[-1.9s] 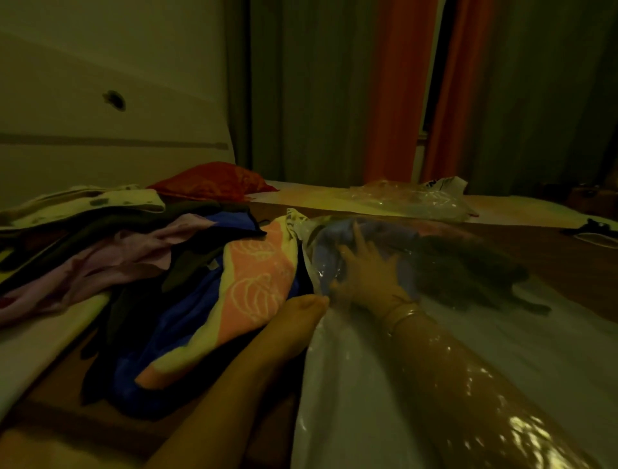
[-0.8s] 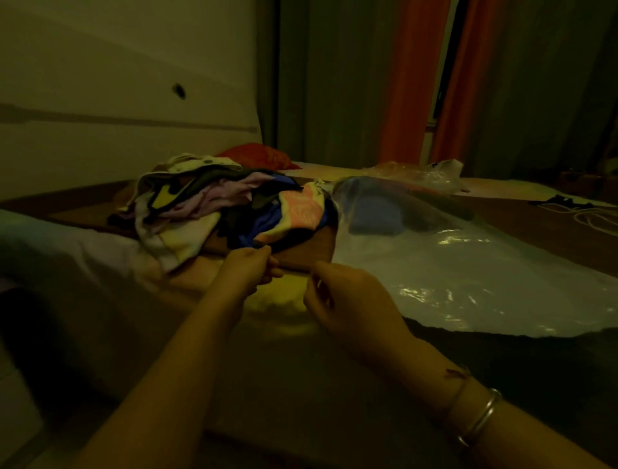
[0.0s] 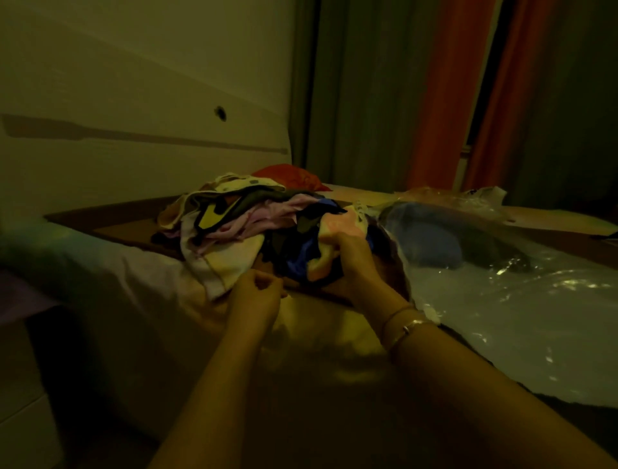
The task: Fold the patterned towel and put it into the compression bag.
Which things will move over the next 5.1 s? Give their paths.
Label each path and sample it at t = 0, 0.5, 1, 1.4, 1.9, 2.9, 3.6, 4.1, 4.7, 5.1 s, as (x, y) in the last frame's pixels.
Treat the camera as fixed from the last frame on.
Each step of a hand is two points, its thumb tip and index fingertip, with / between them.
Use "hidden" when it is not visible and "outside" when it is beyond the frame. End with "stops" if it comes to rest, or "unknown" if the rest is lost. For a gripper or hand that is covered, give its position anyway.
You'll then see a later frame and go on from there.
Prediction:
cream and orange patterned towel: (356, 238) (362, 241) (370, 255) (367, 269) (356, 269) (437, 286) (424, 396) (414, 351) (408, 364) (405, 383)

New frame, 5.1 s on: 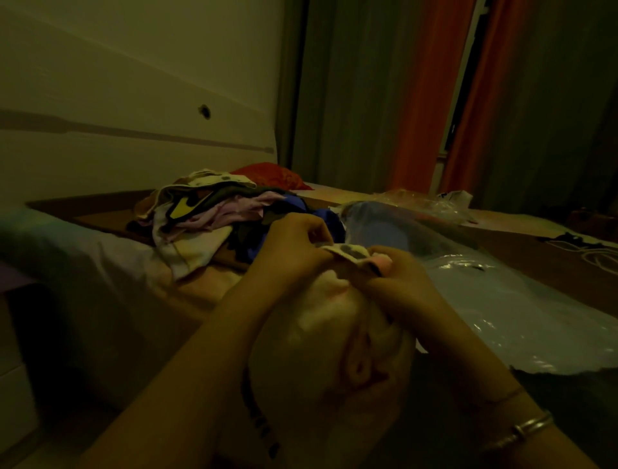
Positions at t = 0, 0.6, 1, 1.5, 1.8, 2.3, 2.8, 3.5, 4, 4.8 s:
cream and orange patterned towel: (330, 348) (348, 325) (333, 376) (321, 354) (315, 359) (301, 360) (308, 368) (275, 359) (297, 370) (302, 365)
left hand: (339, 245)/(333, 245) (290, 222)/(288, 226) (295, 245)/(294, 254) (335, 284)/(352, 259) (295, 284)/(307, 272) (304, 259)/(318, 261) (313, 237)/(326, 252) (269, 209)/(286, 218) (260, 224)/(274, 233) (210, 230)/(214, 226)
right hand: (344, 264)/(350, 271) (398, 252)/(398, 246) (369, 255)/(371, 267) (351, 235)/(336, 252) (348, 237)/(334, 254) (314, 255)/(311, 258) (321, 237)/(323, 242) (336, 397)/(320, 403) (396, 412)/(394, 408) (413, 310)/(421, 308)

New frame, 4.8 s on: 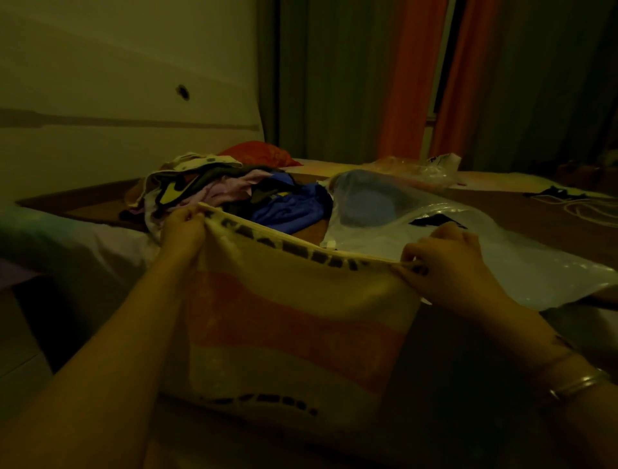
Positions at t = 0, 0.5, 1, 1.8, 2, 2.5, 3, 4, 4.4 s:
cream and orange patterned towel: (295, 324) (291, 324) (300, 315) (276, 303) (295, 274) (277, 293) (303, 262) (288, 258) (328, 243)
left hand: (198, 210)/(202, 206) (231, 193)/(235, 212) (296, 208)/(304, 218) (245, 185)/(253, 191) (249, 174)/(250, 178) (216, 152)/(231, 163) (259, 188)/(276, 201) (261, 260)/(270, 214) (301, 200)/(290, 168)
right hand: (390, 267)/(399, 264) (376, 236)/(364, 233) (294, 219)/(310, 221) (331, 235)/(348, 244) (335, 220)/(352, 212) (295, 255)/(288, 251) (346, 193)/(323, 203) (308, 255)/(316, 238) (363, 212)/(376, 197)

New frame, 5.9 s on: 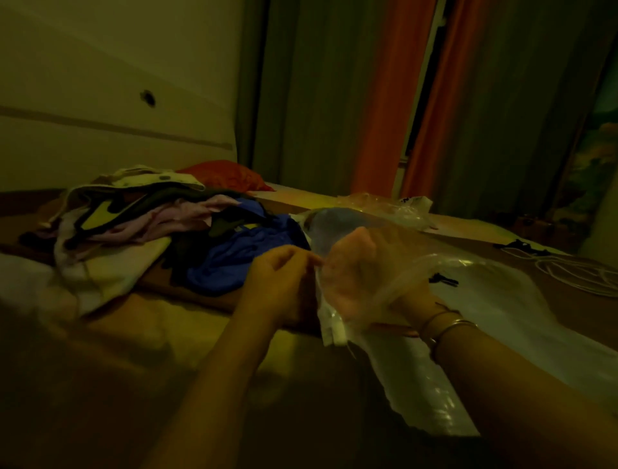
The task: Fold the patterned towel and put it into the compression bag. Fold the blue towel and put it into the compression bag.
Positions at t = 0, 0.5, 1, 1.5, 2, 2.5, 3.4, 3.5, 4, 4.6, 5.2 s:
dark blue towel: (237, 255) (237, 255) (237, 255) (237, 255) (237, 255) (237, 255) (253, 270) (259, 284) (258, 345) (257, 351) (276, 373)
clear plastic compression bag: (454, 314) (432, 314) (419, 315) (411, 311) (430, 305) stops

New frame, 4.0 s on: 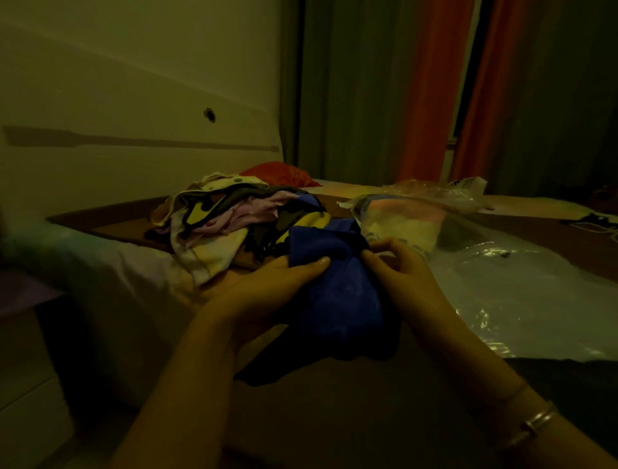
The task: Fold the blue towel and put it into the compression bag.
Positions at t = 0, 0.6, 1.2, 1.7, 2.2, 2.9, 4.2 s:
dark blue towel: (338, 295) (336, 299) (352, 313) (349, 315) (315, 322) (319, 328) (361, 356)
left hand: (334, 256)/(340, 245) (336, 248)/(343, 248) (367, 297)/(370, 282) (283, 302)/(291, 310) (265, 317)/(271, 331) (265, 271)/(273, 291) (353, 264)/(352, 242)
right hand: (358, 249)/(360, 246) (355, 280)/(362, 273) (384, 244)/(383, 249) (366, 256)/(363, 260) (315, 284)/(317, 281) (316, 292)/(301, 280) (372, 254)/(374, 248)

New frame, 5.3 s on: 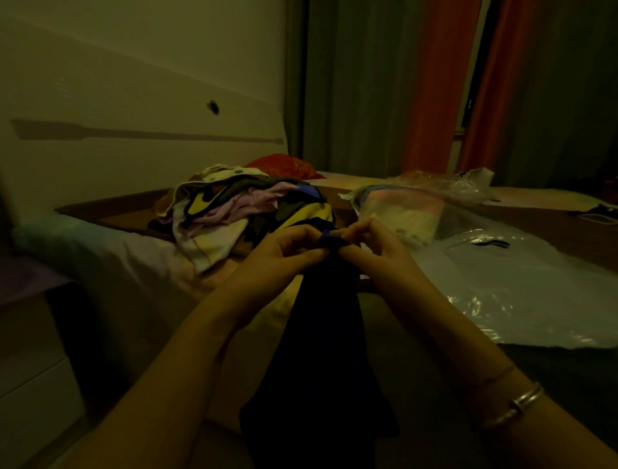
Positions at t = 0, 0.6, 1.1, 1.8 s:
dark blue towel: (323, 358) (303, 356) (274, 364) (270, 341)
left hand: (327, 249)/(339, 246) (295, 243)/(303, 240) (300, 228)/(309, 226) (249, 222)/(251, 212)
right hand: (336, 247)/(342, 239) (317, 288)/(321, 278) (296, 302)/(286, 293) (308, 342)/(305, 331)

